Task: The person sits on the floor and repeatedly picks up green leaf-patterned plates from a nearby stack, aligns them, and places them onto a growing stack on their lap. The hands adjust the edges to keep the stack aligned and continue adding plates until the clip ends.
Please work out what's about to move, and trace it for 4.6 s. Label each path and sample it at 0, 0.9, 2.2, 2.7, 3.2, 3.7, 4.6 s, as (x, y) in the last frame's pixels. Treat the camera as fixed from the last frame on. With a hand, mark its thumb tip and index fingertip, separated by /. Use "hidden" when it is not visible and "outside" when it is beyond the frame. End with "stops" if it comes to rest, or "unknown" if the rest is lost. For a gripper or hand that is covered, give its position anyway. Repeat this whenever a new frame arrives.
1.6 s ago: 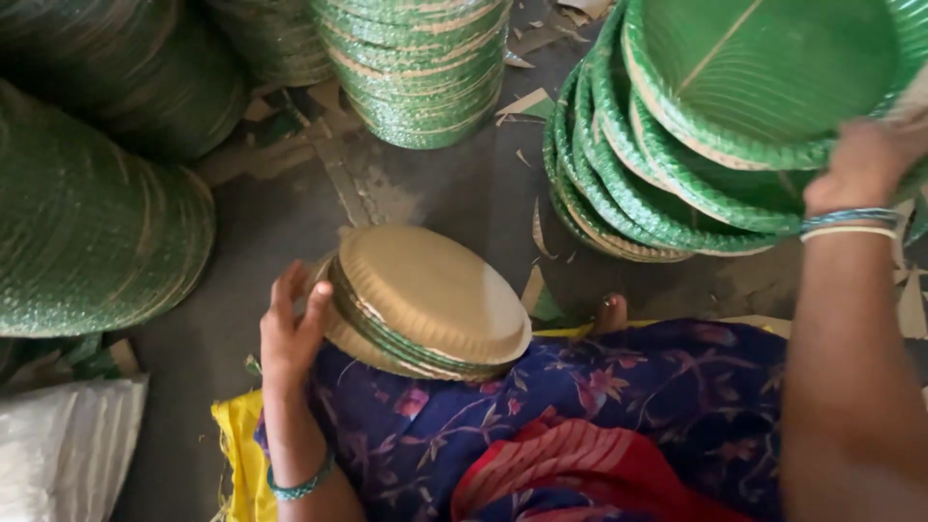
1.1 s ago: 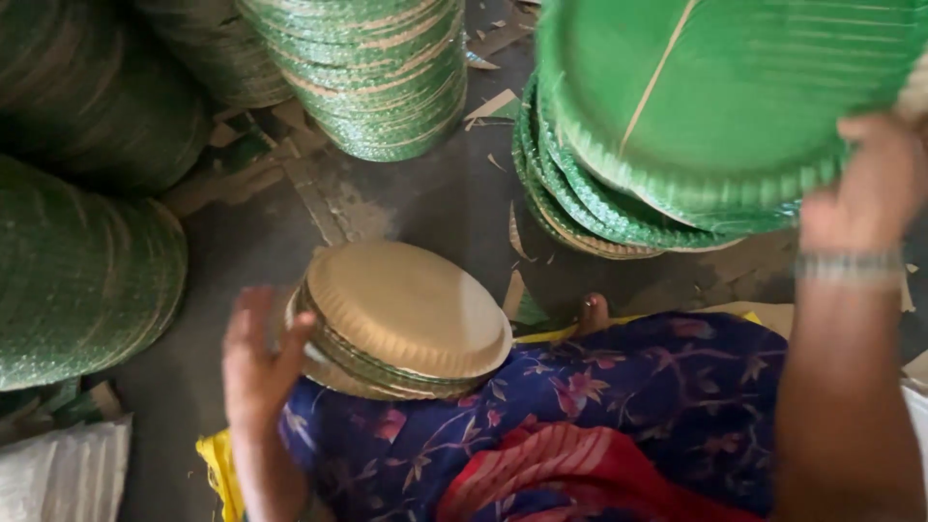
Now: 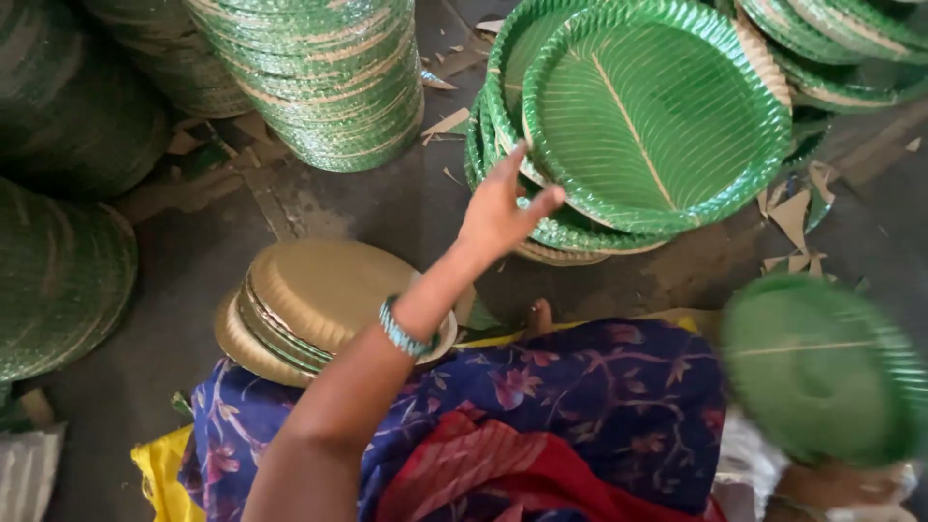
green leaf-patterned plate: (824, 370) (750, 383) stops
bunch of green leaf-patterned plates: (655, 116) (625, 115) (521, 202) (455, 201) (458, 198) (475, 250) (508, 339)
green leaf-patterned plate: hidden hidden hidden hidden (794, 186) (594, 184) hidden
left hand: (563, 197)/(524, 142) (523, 121)/(510, 118) (393, 230)/(396, 214) (361, 240)/(363, 224) (361, 244)/(362, 226) (371, 249)/(372, 229) (345, 342)/(353, 257)
right hand: (816, 489)/(877, 512) (717, 175)/(732, 178) unknown

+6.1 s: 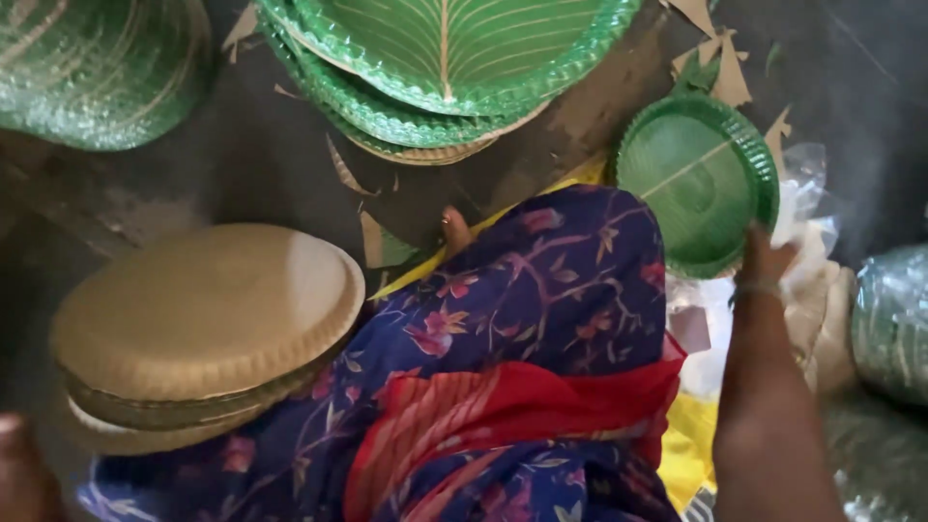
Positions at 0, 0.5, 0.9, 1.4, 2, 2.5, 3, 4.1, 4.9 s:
bunch of green plates with brown undersides: (206, 331) (238, 332) (242, 331) (259, 317) (298, 283) (313, 272) (323, 279) (312, 253) (312, 248)
green leaf-patterned plate: (696, 186) (766, 158) outside outside (298, 117) stops
left hand: (40, 410)/(39, 380) (106, 399)/(73, 380) (101, 407)/(55, 384) (133, 386)/(73, 368) (209, 302)/(113, 275) (252, 310)/(207, 265) (286, 337)/(166, 304) (229, 282)/(180, 239) (201, 256)/(148, 219)
right hand: (751, 221)/(775, 230) (733, 142)/(731, 134) outside outside (358, 272)/(360, 195) (321, 327)/(328, 218) (342, 342)/(337, 320) (301, 301)/(283, 279) (323, 329)/(283, 275)

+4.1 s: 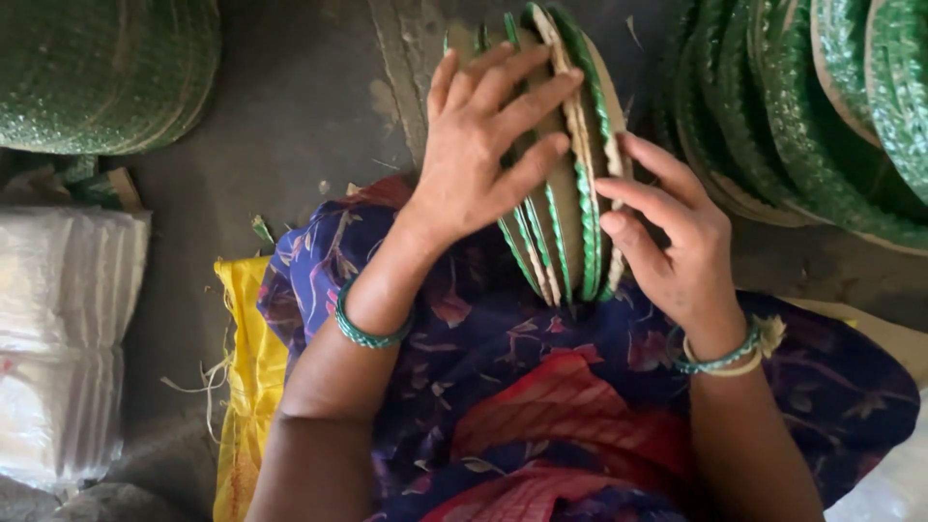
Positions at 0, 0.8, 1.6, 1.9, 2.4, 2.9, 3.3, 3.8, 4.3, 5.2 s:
bunch of green plates with brown undersides: (558, 162) (553, 154) (550, 156) (551, 153) (538, 152) (543, 151) (540, 149) (498, 157) (523, 158) (460, 160)
bunch of green leaf-patterned plates: hidden hidden hidden hidden hidden hidden hidden (578, 135) (607, 123) outside
left hand: (560, 143)/(570, 77) (556, 103)/(557, 38) (549, 126)/(548, 66) (554, 152)/(556, 90) (546, 145)/(527, 58) (512, 131)/(503, 54) (524, 157)/(501, 39) (537, 162)/(504, 61) (521, 157)/(547, 86) (408, 115)/(409, 67)
right hand: (608, 210)/(606, 179) (581, 243)/(601, 174) (623, 226)/(610, 205) (596, 250)/(606, 203) (577, 241)/(601, 190) (578, 235)/(613, 182) (575, 239)/(610, 184) (588, 234)/(627, 173) (579, 226)/(607, 176) outside

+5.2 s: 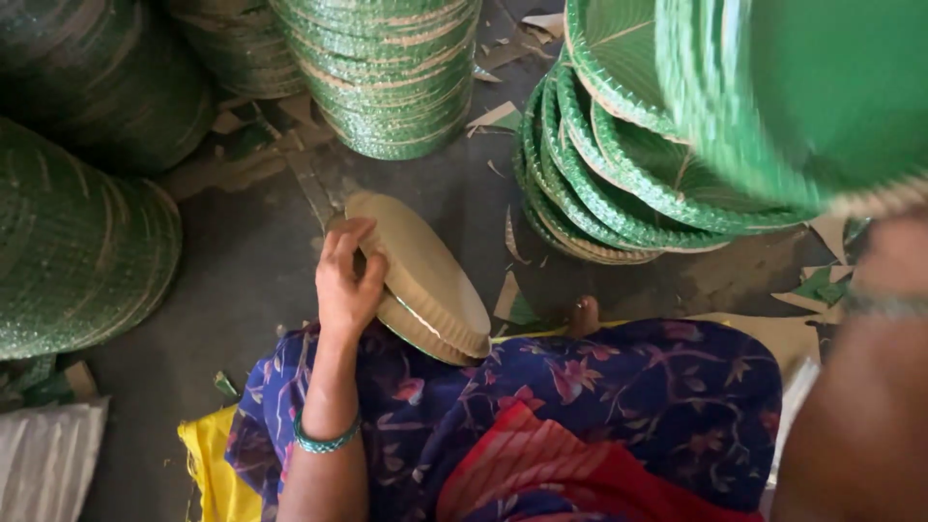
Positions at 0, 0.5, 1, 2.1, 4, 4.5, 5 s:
bunch of green plates with brown undersides: (418, 278) (429, 281) (458, 272) (490, 239) (505, 237) (506, 232) (517, 243)
bunch of green leaf-patterned plates: (805, 80) (790, 83) (708, 136) stops
left hand: (372, 255)/(368, 222) (389, 254)/(380, 227) (429, 251)/(437, 210) (495, 274)/(451, 205) outside unknown
right hand: (828, 219)/(901, 172) (914, 129)/(884, 125) (480, 331)/(514, 276) (503, 335)/(517, 285) (507, 320)/(524, 288) (509, 318)/(526, 286) (523, 310)/(539, 281)

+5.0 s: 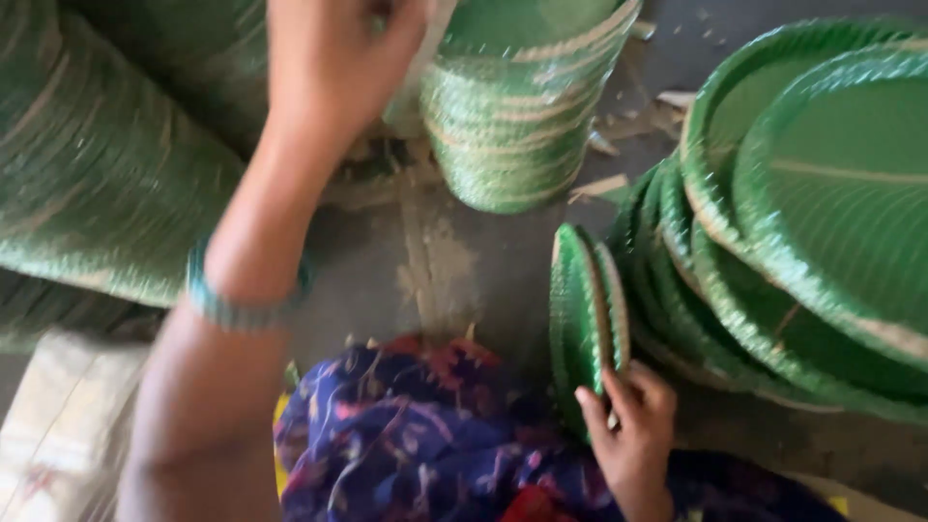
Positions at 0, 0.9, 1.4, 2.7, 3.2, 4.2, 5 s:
bunch of green plates with brown undersides: (589, 319) (527, 309) (486, 326) (489, 329) (494, 327) (501, 328) (428, 355)
small bunch of green plates with brown undersides: hidden (478, 324) (449, 345) (458, 355) (453, 352) (403, 345) (395, 389)
single plate with brown underside: hidden hidden hidden hidden hidden (446, 355) outside
right hand: (580, 392)/(604, 367) (550, 397)/(560, 376) (516, 420)/(521, 402) (523, 426)/(528, 407) (527, 426)/(534, 403) (533, 420)/(538, 403) (477, 408)/(473, 394)

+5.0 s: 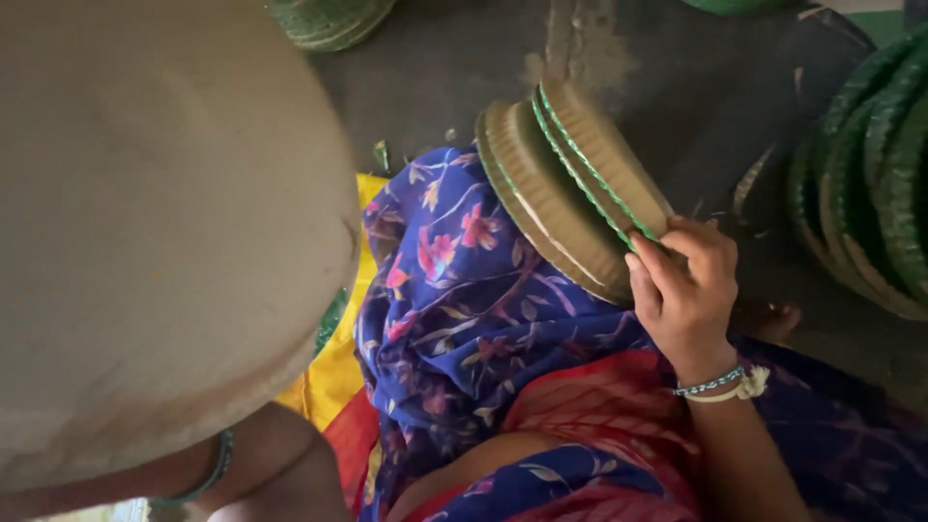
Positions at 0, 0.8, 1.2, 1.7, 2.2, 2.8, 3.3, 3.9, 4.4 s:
bunch of green plates with brown undersides: (587, 181) (635, 170) (743, 172) (704, 181) (710, 192) (738, 190) (731, 189) (723, 186) (719, 189)
single plate with brown underside: (152, 232) (290, 152) (685, 180) hidden hidden hidden hidden hidden hidden
left hand: (256, 228)/(265, 204) (157, 211)/(213, 203) (674, 199)/(671, 197) (680, 206)/(688, 168) (706, 229)/(700, 161) (671, 211)/(711, 167) (671, 211)/(709, 178) (679, 220)/(707, 167) (673, 220)/(691, 160)
right hand: (628, 254)/(633, 238) (646, 258)/(682, 234) (705, 277)/(744, 261) (673, 302)/(699, 289) (746, 315)/(742, 295) (734, 317)/(752, 283) (692, 315)/(730, 288) (686, 311)/(720, 283) (722, 299)/(738, 279)

